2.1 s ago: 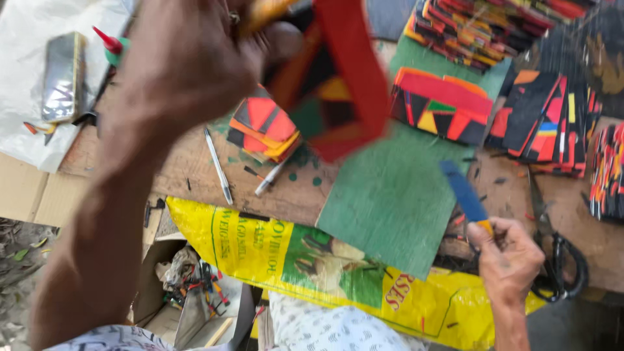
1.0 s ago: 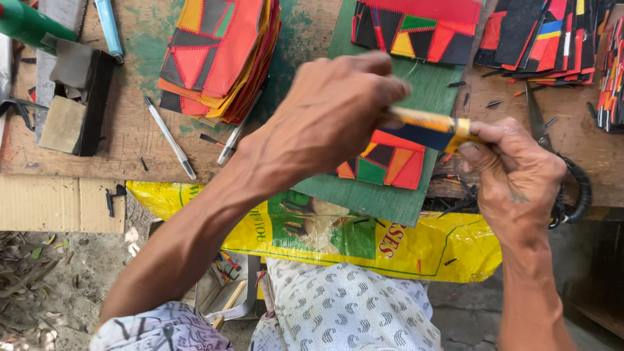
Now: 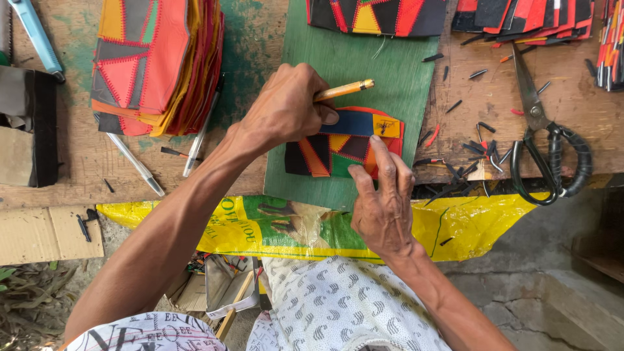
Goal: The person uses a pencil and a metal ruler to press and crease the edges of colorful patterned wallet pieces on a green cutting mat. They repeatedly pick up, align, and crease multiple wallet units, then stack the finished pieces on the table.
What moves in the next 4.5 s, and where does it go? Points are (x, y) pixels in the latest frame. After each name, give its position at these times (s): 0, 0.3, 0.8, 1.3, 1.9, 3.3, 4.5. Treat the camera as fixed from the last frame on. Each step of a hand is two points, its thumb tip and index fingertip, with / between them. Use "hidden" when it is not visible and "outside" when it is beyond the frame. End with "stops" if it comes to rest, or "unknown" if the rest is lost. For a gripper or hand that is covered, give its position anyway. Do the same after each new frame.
left hand: (329, 115)/(324, 104) (329, 116)/(322, 106) (330, 116)/(322, 105) (310, 115)/(320, 106) (308, 119)/(317, 109) (305, 120)/(315, 110) (312, 115)/(322, 103)
right hand: (366, 186)/(354, 164) (366, 184)/(353, 164) (366, 186)/(356, 161) (378, 181)/(366, 145) (392, 144)/(387, 120) (402, 133)/(394, 119) (395, 141)/(391, 127)

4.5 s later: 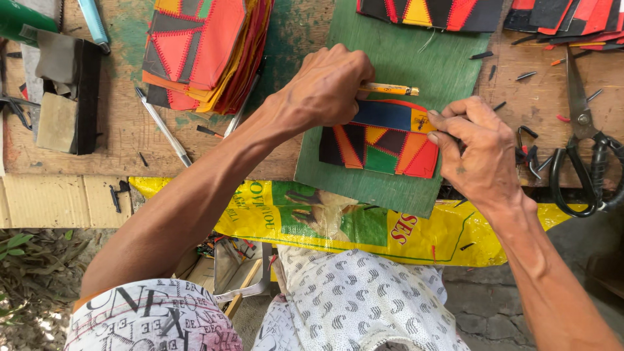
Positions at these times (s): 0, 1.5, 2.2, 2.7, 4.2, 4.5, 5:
yellow pencil: (378, 88) (477, 84) (484, 93) (480, 97) (430, 53) (431, 66) (315, 52)
blue ruler with yellow end: (392, 116) (353, 110) (357, 107) (350, 108) (404, 112) (407, 117) (382, 112)
left hand: (350, 100)/(361, 88) (445, 114)/(449, 104) (454, 111)/(461, 105) (448, 115)/(460, 108) (423, 86)/(421, 80) (421, 92)/(415, 83) (332, 77)/(335, 69)
right hand: (433, 133)/(432, 118) (362, 165)/(366, 137) (361, 156)/(362, 114) (359, 163)/(360, 137) (367, 156)/(360, 118) (366, 158)/(358, 122) (376, 155)/(351, 106)

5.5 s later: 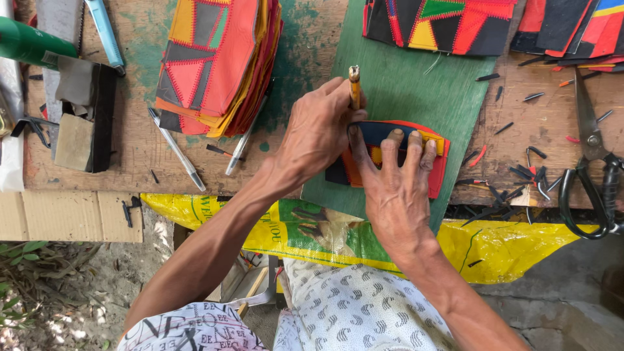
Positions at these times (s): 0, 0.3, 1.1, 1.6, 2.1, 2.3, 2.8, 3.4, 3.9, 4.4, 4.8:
yellow pencil: (355, 96) (348, 95) (327, 115) (310, 98) (338, 100) (342, 104) (343, 107) (434, 93) (462, 108) (472, 126) (306, 92)
blue ruler with yellow end: (395, 136) (397, 134) (393, 134) (396, 135) (400, 133) (400, 134) (406, 134) (444, 142) (368, 124) (367, 119) (479, 134)
left hand: (353, 111)/(350, 101) (349, 111)/(352, 102) (330, 129)/(332, 118) (332, 120)/(332, 113) (346, 123)/(347, 111) (346, 127)/(349, 113) (342, 126)/(350, 113) (439, 124)/(439, 113) (445, 136)/(452, 125) (439, 156)/(452, 145) (341, 109)/(338, 104)
right hand: (379, 175)/(356, 128) (381, 175)/(357, 129) (380, 174)/(356, 127) (381, 174)/(360, 130) (383, 172)/(372, 134) (383, 171)/(372, 137) (380, 173)/(372, 137) (363, 178)/(370, 143) (362, 178)/(368, 151) (367, 180)/(366, 160) (465, 156)/(464, 125)

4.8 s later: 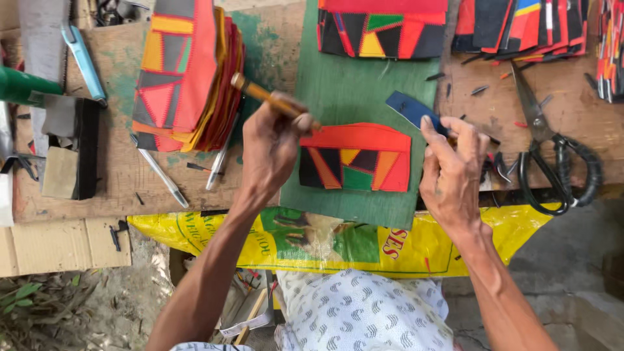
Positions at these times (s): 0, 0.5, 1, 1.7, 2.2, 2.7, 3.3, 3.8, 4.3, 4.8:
yellow pencil: (273, 99) (286, 115) (339, 102) (385, 109) (347, 79) (324, 168) (280, 101) (258, 47) (298, 79) (225, 1)
blue ruler with yellow end: (421, 116) (415, 112) (427, 115) (447, 113) (430, 141) stops
patchwork wallet piece with green and orange patches: (355, 158) (355, 158) (355, 158) (355, 158) (355, 158) (364, 169) (331, 163) (367, 72) (372, 23) (372, 23)
patchwork wallet piece with red triangle: (175, 63) (175, 63) (175, 63) (175, 63) (175, 63) (175, 63) (175, 63) (175, 63) (175, 63) (216, 67)
black-handled scissors: (542, 132) (542, 132) (542, 132) (542, 132) (542, 132) (562, 141) (456, 221) (489, 225) (556, 147) (553, 142)
left hand: (307, 112)/(304, 108) (308, 127)/(305, 124) (336, 130)/(343, 120) (396, 130)/(393, 119) (315, 110)/(326, 95) (314, 179)/(304, 155) (325, 137)/(325, 122) (311, 39)/(313, 43) (273, 77)/(276, 53) (215, 24)/outside
right hand: (431, 146)/(424, 117) (410, 148)/(429, 120) (430, 148)/(439, 116) (416, 165)/(423, 139) (537, 185)/(550, 166) (571, 196)/(585, 178) (418, 259)/(427, 265) (442, 249)/(454, 256) (551, 191)/(596, 183) (522, 175)/(536, 164)

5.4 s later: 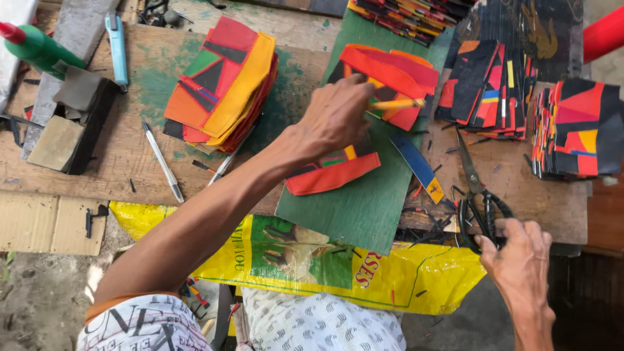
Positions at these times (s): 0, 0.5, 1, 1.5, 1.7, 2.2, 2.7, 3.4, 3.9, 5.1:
yellow pencil: (388, 104) (360, 129) (370, 141) (373, 151) (376, 152) (366, 171) (284, 159) (336, 127) (317, 102) (340, 137)
blue ruler with yellow end: (416, 166) (416, 166) (416, 166) (416, 166) (416, 166) (416, 166) (416, 166) (418, 148) (359, 110) (359, 151)
patchwork wallet piece with red triangle: (330, 168) (327, 175) (326, 196) (325, 202) (326, 203) (344, 210) (337, 182) (347, 183) (347, 183) (343, 174)
black-handled scissors: (476, 189) (478, 244) (391, 265) (386, 262) (389, 257) (401, 267) (502, 197) (490, 188) stops
left hand: (363, 130)/(363, 109) (348, 173)/(343, 159) (353, 189)/(356, 176) (353, 198)/(361, 180) (354, 200)/(362, 183) (350, 201)/(343, 189) (313, 179)/(303, 187) (341, 142)/(335, 123) (327, 127)/(331, 118) (327, 153)/(324, 147)
right hand: (483, 241)/(498, 227) (467, 310)/(461, 276) (375, 293)/(375, 287) (368, 278)/(371, 280) (373, 278)/(374, 283) (386, 285)/(389, 303) (487, 226)/(530, 228) (425, 178)/(438, 166) (366, 211)/(385, 181) (348, 207)/(353, 181)

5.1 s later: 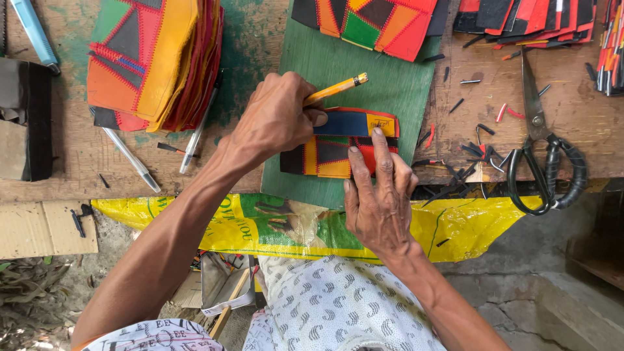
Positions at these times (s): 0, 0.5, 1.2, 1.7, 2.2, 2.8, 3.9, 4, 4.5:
yellow pencil: (329, 92) (331, 91) (328, 90) (333, 92) (337, 103) (332, 98) (336, 96) (335, 95) (340, 99)
left hand: (315, 118)/(310, 109) (317, 116)/(313, 109) (301, 114)/(306, 108) (302, 118)/(309, 107) (304, 127)/(307, 116) (304, 125)/(309, 113) (303, 116)/(305, 108) stops
right hand: (351, 183)/(352, 151) (350, 183)/(351, 149) (393, 144)/(373, 124) (394, 131)/(384, 125) (409, 129)/(387, 126) (401, 135)/(389, 122) (418, 133)/(390, 126) (418, 133)/(391, 128) (405, 136)/(387, 126)

